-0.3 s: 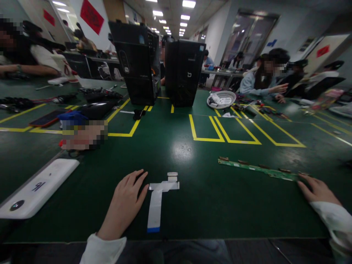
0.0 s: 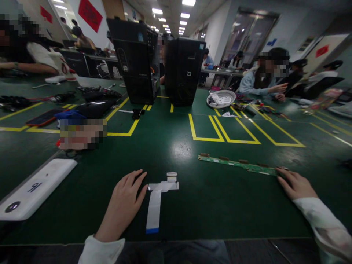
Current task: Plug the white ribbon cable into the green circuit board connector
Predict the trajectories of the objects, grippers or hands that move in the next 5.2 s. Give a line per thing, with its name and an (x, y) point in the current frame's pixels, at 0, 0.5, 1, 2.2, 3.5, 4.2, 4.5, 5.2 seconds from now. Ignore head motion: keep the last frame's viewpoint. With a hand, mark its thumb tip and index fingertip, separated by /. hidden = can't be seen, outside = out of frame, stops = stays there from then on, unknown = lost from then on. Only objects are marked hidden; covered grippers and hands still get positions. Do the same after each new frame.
white ribbon cable: (156, 197) (156, 197) (156, 197) (166, 177) (180, 173) (178, 174) (179, 174) (165, 184)
long green circuit board: (240, 164) (171, 158) (159, 158) (163, 158) stops
left hand: (146, 186)/(146, 173) (146, 186)/(145, 173) (146, 186)/(145, 173) (179, 186)/(182, 172) (179, 185)/(181, 170) (186, 193)/(181, 170) (184, 191)/(182, 170) (171, 169)/(170, 159)
right hand: (279, 178)/(276, 169) (210, 168)/(206, 159) (190, 172)/(187, 162) (188, 174)/(184, 162) (190, 177)/(185, 163) stops

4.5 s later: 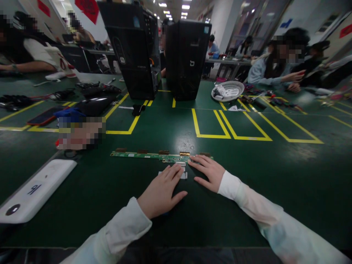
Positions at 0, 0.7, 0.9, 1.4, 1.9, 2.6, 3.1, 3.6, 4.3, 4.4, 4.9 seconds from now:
white ribbon cable: (181, 175) (167, 186) (167, 186) (166, 186) (183, 192) (285, 204) (301, 188) (284, 160) (259, 156) (256, 156) (172, 177)
long green circuit board: (162, 156) (162, 157) (162, 159) (161, 161) (171, 169) (294, 191) (316, 178) (305, 158) (317, 168) stops
left hand: (186, 193)/(184, 170) (173, 170)/(172, 159) (164, 170)/(164, 161) (142, 192)/(142, 178) (143, 189)/(144, 176) stops
right hand: (195, 178)/(188, 163) (195, 178)/(188, 162) (196, 175)/(189, 161) (183, 185)/(177, 170) (199, 191)/(192, 175) (311, 221)/(297, 206) (328, 215)/(315, 208) (298, 171)/(304, 170) unknown

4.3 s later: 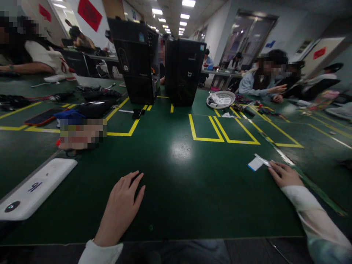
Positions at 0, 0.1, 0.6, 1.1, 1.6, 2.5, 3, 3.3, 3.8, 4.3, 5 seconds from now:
white ribbon cable: (250, 158) (247, 158) (171, 176) (158, 199) stops
long green circuit board: (289, 162) (289, 162) (289, 162) (289, 162) (289, 162) (290, 163) (277, 169) (275, 168) (251, 161) (186, 156) (168, 156)

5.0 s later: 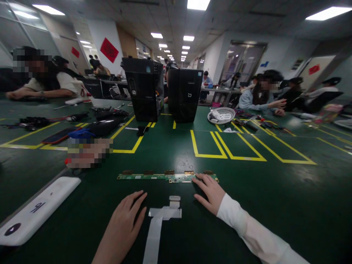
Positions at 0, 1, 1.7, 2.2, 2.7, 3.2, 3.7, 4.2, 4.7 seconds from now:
white ribbon cable: (156, 223) (187, 196) (188, 196) (188, 196) (188, 197) (169, 201) (168, 202) (167, 200) (168, 197)
left hand: (144, 210)/(146, 194) (193, 220)/(190, 196) (192, 216)/(190, 195) (190, 211)/(190, 193) (190, 212)/(189, 194) (196, 221)/(190, 195) (197, 222)/(190, 195) (194, 217)/(190, 193) (195, 214)/(190, 192)
right hand: (195, 195)/(192, 180) (194, 200)/(190, 183) (196, 200)/(190, 184) stops

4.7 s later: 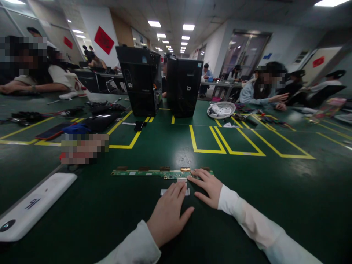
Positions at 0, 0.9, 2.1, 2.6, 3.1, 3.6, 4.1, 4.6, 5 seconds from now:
white ribbon cable: (166, 192) (169, 201) (280, 217) (304, 211) (281, 178) (272, 167) (238, 170) (201, 173) (150, 215)
long green circuit board: (163, 173) (163, 176) (273, 196) (307, 195) (296, 176) (290, 170) stops
left hand: (192, 208)/(188, 186) (143, 202)/(143, 187) (143, 203)/(143, 186) (143, 203)/(143, 186) (144, 203)/(143, 186) (144, 203)/(143, 186) (143, 203)/(143, 186) (144, 204)/(143, 186) (139, 199)/(141, 187)
right hand: (196, 194)/(188, 178) (185, 203)/(179, 184) (304, 232)/(291, 211) (340, 237)/(322, 227) (298, 188)/(301, 184) (287, 176)/(293, 177) unknown

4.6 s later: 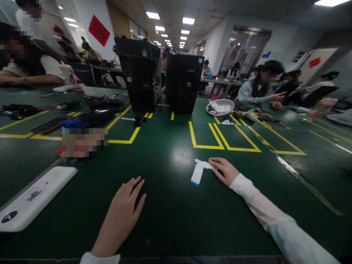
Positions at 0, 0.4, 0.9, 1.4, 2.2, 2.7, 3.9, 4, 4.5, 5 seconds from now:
white ribbon cable: (200, 168) (152, 206) (150, 210) stops
long green circuit board: (285, 164) (285, 164) (285, 164) (287, 164) (264, 178) hidden (167, 166) (162, 166) stops
left hand: (145, 196)/(144, 180) (141, 192)/(142, 180) (142, 193)/(142, 181) (142, 194)/(142, 181) (143, 194)/(141, 181) (143, 194)/(142, 181) (144, 195)/(144, 181) (144, 195)/(143, 180) (144, 195)/(143, 180) (152, 204)/(159, 188)
right hand: (215, 170)/(209, 163) (170, 200)/(163, 189) (180, 198)/(172, 179) (268, 160)/(282, 162) (276, 195)/(280, 184) unknown

